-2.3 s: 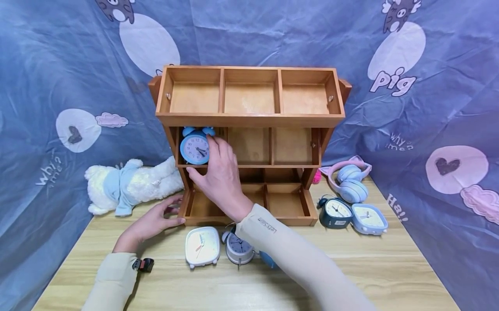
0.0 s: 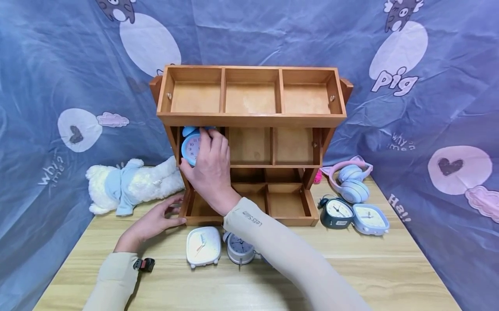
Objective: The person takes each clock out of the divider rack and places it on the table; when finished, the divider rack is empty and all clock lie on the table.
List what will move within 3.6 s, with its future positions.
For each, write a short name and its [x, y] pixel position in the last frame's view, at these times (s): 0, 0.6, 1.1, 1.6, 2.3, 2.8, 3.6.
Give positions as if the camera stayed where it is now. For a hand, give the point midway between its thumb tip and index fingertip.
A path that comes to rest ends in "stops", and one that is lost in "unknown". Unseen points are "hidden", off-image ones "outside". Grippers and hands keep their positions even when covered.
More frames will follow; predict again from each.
light blue twin-bell alarm clock: [197, 147] [203, 154] [218, 158] [235, 166] [258, 185] [283, 211] [307, 234]
right hand: [193, 143] [199, 149] [215, 154] [231, 161] [257, 182] [283, 207] [307, 231]

